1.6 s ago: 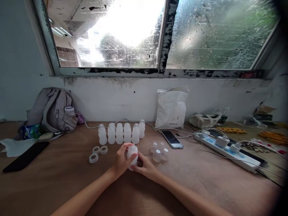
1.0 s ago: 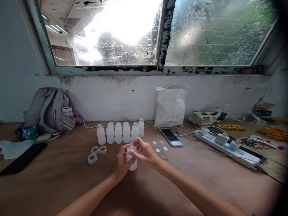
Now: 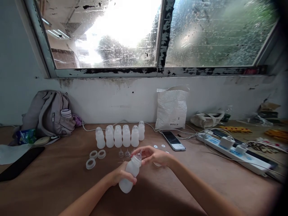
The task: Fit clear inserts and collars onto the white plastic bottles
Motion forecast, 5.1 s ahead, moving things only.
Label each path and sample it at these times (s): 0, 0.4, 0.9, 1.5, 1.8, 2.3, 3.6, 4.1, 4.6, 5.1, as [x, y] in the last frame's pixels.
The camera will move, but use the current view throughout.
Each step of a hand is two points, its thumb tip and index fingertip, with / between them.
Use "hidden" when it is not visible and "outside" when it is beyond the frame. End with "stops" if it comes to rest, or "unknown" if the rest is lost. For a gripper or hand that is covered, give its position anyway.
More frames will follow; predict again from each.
white plastic bottle: [129, 177] [128, 176] [129, 176] [128, 170] [135, 178] [142, 177] [140, 159] [137, 165] stops
white collar with clear teat: [137, 160] [138, 160] [139, 161] [131, 151] [137, 157] [143, 157] [142, 152] [138, 156] stops
clear dome cap: [158, 163] [158, 163] [158, 163] hidden hidden hidden hidden [159, 161] [143, 143] [137, 149]
left hand: [134, 181]/[137, 175] [135, 179]/[138, 175] [136, 180]/[138, 175] [133, 166]/[136, 163] [142, 177]/[144, 167] [148, 172]/[147, 168] [145, 163]/[140, 152] [143, 174]/[140, 162] [141, 174]/[136, 162] [141, 175]/[137, 161]
right hand: [143, 164]/[133, 155] [139, 158]/[141, 159] [141, 154]/[145, 158] [140, 152]/[135, 149] [137, 163]/[127, 160] [135, 156]/[135, 156] [137, 151]/[137, 148] [163, 163]/[160, 158] [149, 145]/[148, 141] [141, 151]/[137, 144]

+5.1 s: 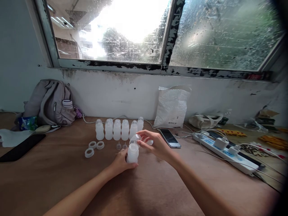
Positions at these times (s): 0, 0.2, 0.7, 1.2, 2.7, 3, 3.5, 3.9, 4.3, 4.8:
white plastic bottle: [133, 157] [133, 156] [133, 156] [132, 156] [133, 156] [134, 155] [134, 160] [133, 156] [124, 135] [115, 136]
white collar with clear teat: [134, 147] [134, 147] [134, 147] [134, 147] hidden hidden hidden hidden [135, 128] [130, 132]
clear dome cap: [135, 140] [134, 142] [134, 143] [134, 144] hidden hidden hidden hidden [139, 127] [136, 131]
left hand: [137, 165]/[134, 153] [137, 165]/[134, 154] [137, 165]/[135, 154] [137, 164]/[135, 155] [135, 165]/[134, 157] [135, 165]/[133, 155] [135, 165]/[136, 152] [134, 162]/[135, 150] [125, 134]/[126, 131] [118, 132]/[117, 128]
right hand: [139, 142]/[136, 136] [136, 145]/[133, 139] [135, 145]/[134, 141] [134, 144]/[135, 141] [117, 142]/[123, 146] [115, 143]/[124, 148] [117, 141]/[124, 147] [115, 126]/[119, 135] [134, 108]/[134, 117] [129, 112]/[125, 122]

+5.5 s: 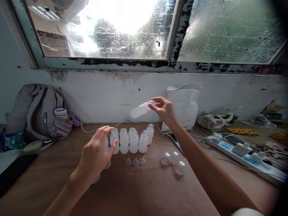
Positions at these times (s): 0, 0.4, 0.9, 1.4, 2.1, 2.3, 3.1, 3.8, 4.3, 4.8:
white plastic bottle: [140, 111] [141, 130] stops
white collar with clear teat: [150, 105] [147, 113] [144, 122] [142, 129] stops
clear dome cap: [153, 104] [141, 124] [141, 126] stops
white collar ring: [108, 165] [107, 164] [107, 164] [127, 172] [146, 171] [142, 173] [142, 169] [141, 170] stops
clear silicone teat: [143, 161] [143, 161] [143, 161] [143, 161] [150, 165] [148, 164] [147, 165] [143, 170] stops
left hand: [116, 141]/[114, 130] [115, 162]/[115, 156] [105, 172]/[108, 160] [127, 177]/[128, 172] [147, 180]/[150, 166] [143, 179]/[146, 166] [141, 169]/[142, 168] [139, 173]/[141, 165] [139, 173]/[139, 168] [142, 169]/[141, 168]
right hand: [148, 106]/[150, 102] [139, 126]/[138, 123] [139, 128]/[138, 125] [145, 159]/[144, 157] [153, 165]/[148, 164] [153, 164]/[148, 164] [149, 161]/[145, 160] [147, 176]/[142, 165] [147, 176]/[142, 169] [145, 173]/[143, 168]

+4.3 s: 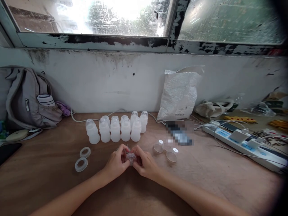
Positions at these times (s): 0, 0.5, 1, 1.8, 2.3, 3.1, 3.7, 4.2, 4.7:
white collar ring: [131, 158] [132, 158] [132, 160] [132, 162] [131, 160] [129, 167] [133, 172] [122, 177] [113, 165]
clear silicone teat: [131, 157] [132, 157] [132, 159] [132, 161] [131, 159] [129, 164] [134, 169] [122, 176] [113, 164]
left hand: [129, 160]/[129, 154] [131, 155]/[131, 154] [131, 157]/[130, 157] [130, 159]/[130, 159] [128, 161]/[130, 158] [126, 165]/[128, 163] [128, 186]/[134, 167] [124, 176]/[125, 170] [112, 168]/[116, 167]
right hand: [136, 163]/[132, 155] [135, 160]/[132, 154] [134, 157]/[133, 157] [134, 160]/[133, 159] [135, 161]/[133, 158] [136, 172]/[130, 167] [139, 176]/[135, 174] [133, 120]/[130, 118] [120, 120]/[123, 114]

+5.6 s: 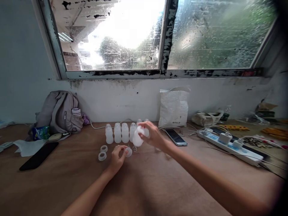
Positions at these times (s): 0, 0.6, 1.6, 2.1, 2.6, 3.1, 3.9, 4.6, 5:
white collar ring: [128, 152] [139, 148] [139, 149] [138, 148] [141, 147] [142, 146] [143, 148] [140, 146] [142, 145]
clear silicone teat: [128, 151] [139, 145] [139, 146] [138, 145] [142, 143] [143, 142] [145, 144] [141, 142] [143, 140]
white plastic bottle: [138, 137] [139, 158] [139, 158] [139, 160] [139, 160] [137, 159] [136, 161] [137, 157] [141, 161]
left hand: [126, 150]/[128, 148] [139, 146]/[140, 144] [142, 153]/[142, 143] [142, 153]/[137, 142] [145, 161]/[141, 152] [139, 154]/[142, 155] [138, 155]/[144, 158] [140, 153]/[141, 154] [147, 160]/[146, 157]
right hand: [140, 133]/[138, 126] [138, 165]/[137, 154] [138, 165]/[136, 158] [140, 145]/[140, 144] [141, 143]/[142, 142] [146, 141]/[142, 139] [145, 140]/[149, 144] [138, 141]/[138, 146] [137, 143]/[135, 143]

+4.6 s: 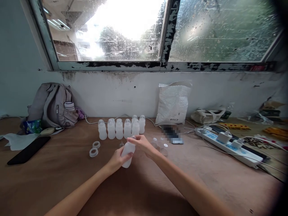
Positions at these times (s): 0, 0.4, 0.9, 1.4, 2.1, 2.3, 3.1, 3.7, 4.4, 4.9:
white collar ring: [131, 145] [133, 144] [136, 139] [133, 137] [131, 139] [135, 140] [138, 141] stops
clear silicone teat: [132, 140] [134, 139] [136, 134] [133, 132] [132, 134] [136, 135] [140, 137] stops
white plastic bottle: [127, 156] [131, 160] [136, 154] [134, 150] [131, 152] [132, 153] stops
clear dome cap: [154, 143] [154, 143] [154, 143] [154, 143] [156, 145] [151, 145] [143, 133] [141, 136] stops
left hand: [130, 152]/[132, 152] [137, 159]/[137, 156] [142, 155]/[142, 151] [141, 147]/[138, 143] [135, 151]/[136, 147] [136, 153]/[137, 149] [135, 152]/[136, 147] [136, 152]/[136, 147] [136, 151]/[137, 148] [135, 152]/[137, 150]
right hand: [128, 139]/[129, 144] [127, 142]/[125, 141] [132, 137]/[131, 135] [145, 128]/[146, 129] [158, 146]/[155, 140] [154, 144]/[153, 140] [144, 130]/[142, 131] [142, 132]/[143, 134] stops

